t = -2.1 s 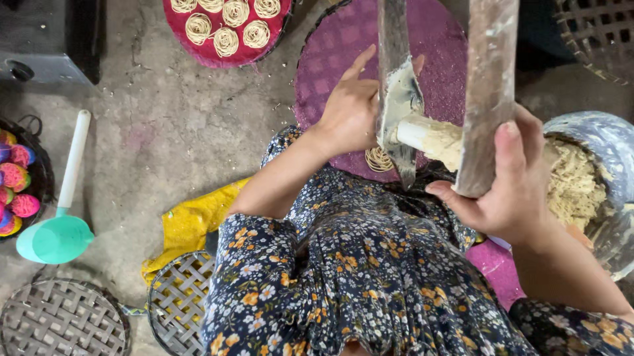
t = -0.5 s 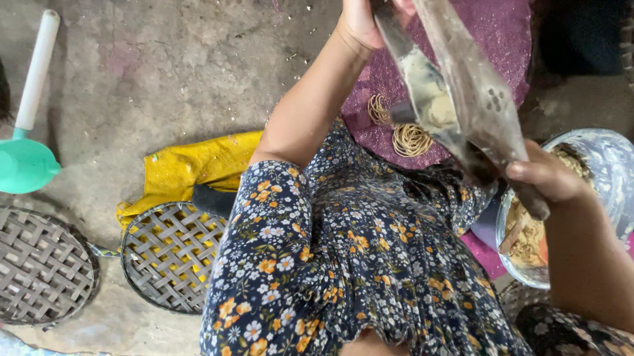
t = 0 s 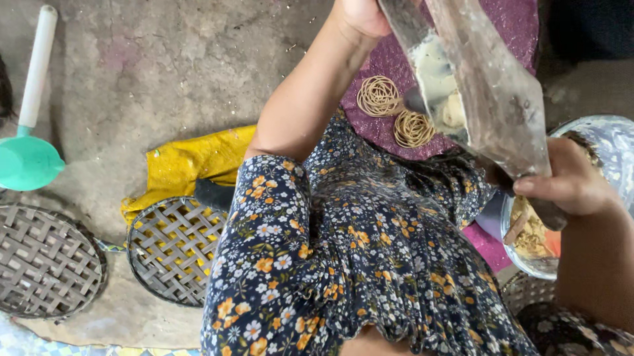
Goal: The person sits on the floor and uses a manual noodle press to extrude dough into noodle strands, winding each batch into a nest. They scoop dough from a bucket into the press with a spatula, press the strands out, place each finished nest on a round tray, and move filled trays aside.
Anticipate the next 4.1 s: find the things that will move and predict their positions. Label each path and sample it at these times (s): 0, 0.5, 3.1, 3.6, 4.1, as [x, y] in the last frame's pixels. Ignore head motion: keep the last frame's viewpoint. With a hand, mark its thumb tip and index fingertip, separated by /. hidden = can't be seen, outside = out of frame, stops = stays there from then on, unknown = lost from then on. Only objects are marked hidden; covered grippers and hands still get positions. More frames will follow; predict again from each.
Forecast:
wooden noodle press plunger half: [493, 94] [466, 107] [442, 17] [434, 9] [420, 43]
wooden noodle press barrel half: [434, 89] [412, 104] [394, 22] [381, 10] [378, 48]
right hand: [515, 184]/[494, 152] [493, 200]/[471, 172] [475, 87]/[464, 86] [465, 85]/[463, 64] [458, 116]/[451, 93]

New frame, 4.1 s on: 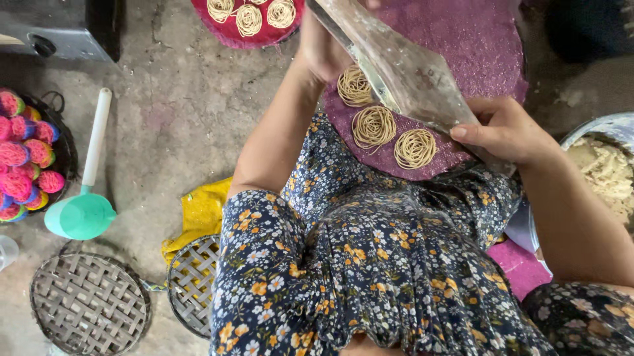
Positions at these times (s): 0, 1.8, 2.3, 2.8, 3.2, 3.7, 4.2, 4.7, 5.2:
wooden noodle press plunger half: [411, 74] [452, 52] [447, 52] [437, 89] [455, 75] [529, 66] [540, 40] [578, 176] [547, 160]
wooden noodle press barrel half: [374, 84] [412, 57] [411, 56] [402, 87] [421, 77] [494, 65] [509, 61] [527, 175] [510, 144]
right hand: [457, 133]/[449, 112] [494, 98]/[486, 101] [492, 106]/[493, 84] [474, 135]/[467, 125] [486, 128]/[477, 123] [538, 112]/[517, 117] [558, 96]/[530, 112] [565, 134]/[562, 129] unknown

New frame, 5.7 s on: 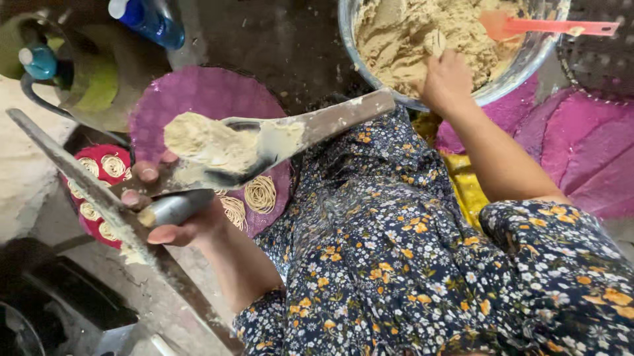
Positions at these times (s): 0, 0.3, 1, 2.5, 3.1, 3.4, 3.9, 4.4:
wooden noodle press plunger half: [243, 148] [237, 158] [250, 179] [314, 90] [312, 123] [304, 106] [313, 83] [328, 101]
wooden noodle press barrel half: [134, 235] [115, 232] [133, 239] [281, 83] [306, 81] [256, 91] [279, 86] [292, 92]
wooden-handled dough spatula: [435, 44] [462, 61] hidden [327, 49] outside outside [338, 19] [392, 2]
left hand: [155, 243]/[132, 194] [140, 248]/[123, 191] [172, 250]/[159, 188] [278, 87]/[259, 70] [299, 93]/[282, 74] [266, 93]/[248, 76] [286, 92]/[260, 79] [292, 98]/[274, 83]
right hand: [406, 85]/[429, 63] [480, 77]/[486, 69] [490, 75]/[477, 70] [342, 55]/[349, 28] [312, 76]/[319, 58] [342, 12]/outside [355, 32]/outside [307, 83]/[293, 72]

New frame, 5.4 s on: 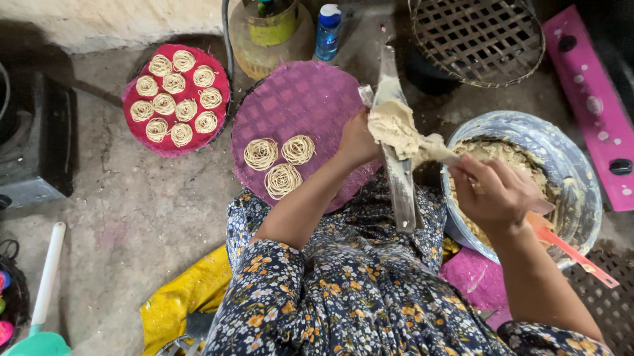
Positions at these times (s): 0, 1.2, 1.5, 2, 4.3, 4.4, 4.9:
wooden noodle press plunger half: [418, 158] [418, 186] [421, 160] [433, 144] [409, 129] [406, 130] [417, 138]
wooden noodle press barrel half: [394, 133] [337, 115] [335, 154] [339, 156] [368, 132] [362, 131] [371, 136]
wooden-handled dough spatula: [451, 158] hidden hidden hidden [447, 236] stops
left hand: [395, 133]/[383, 115] [377, 135]/[381, 100] [358, 166]/[355, 126] [355, 178]/[358, 153] unknown
right hand: [453, 167]/[465, 162] [495, 198]/[403, 183] [452, 175]/[398, 158] [427, 170]/[425, 123] [451, 187]/[433, 177] [449, 188]/[432, 178] [460, 195]/[450, 175]

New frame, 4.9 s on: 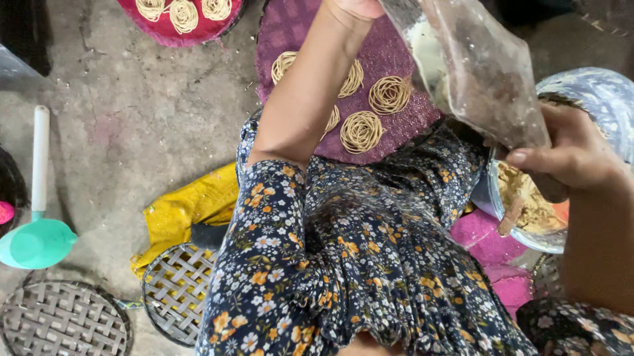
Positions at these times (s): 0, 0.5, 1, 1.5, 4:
wooden noodle press plunger half: [487, 79] [462, 106] [456, 99] [510, 108] [438, 161]
wooden noodle press barrel half: [430, 64] [415, 98] [415, 78] [465, 89] [394, 149]
right hand: [516, 160]/[508, 131] [493, 190]/[484, 155] [471, 177]/[472, 144] [497, 172]/[492, 148] [474, 233]/[468, 209]

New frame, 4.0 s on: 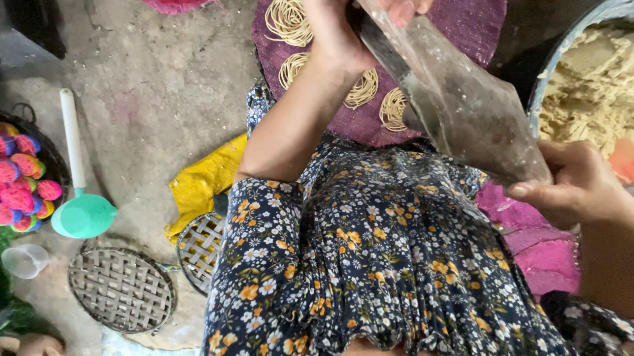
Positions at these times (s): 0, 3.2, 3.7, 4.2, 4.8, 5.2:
wooden noodle press plunger half: [471, 109] [455, 42] [462, 32] [517, 18] [302, 67] [203, 104]
wooden noodle press barrel half: [416, 99] [396, 23] [414, 21] [465, 16] [344, 73] [258, 113]
right hand: [515, 191]/[508, 164] [508, 112]/[512, 81] [504, 105]/[505, 79] [530, 85]/[527, 67] [433, 82]/[430, 65] [428, 91]/[430, 77]

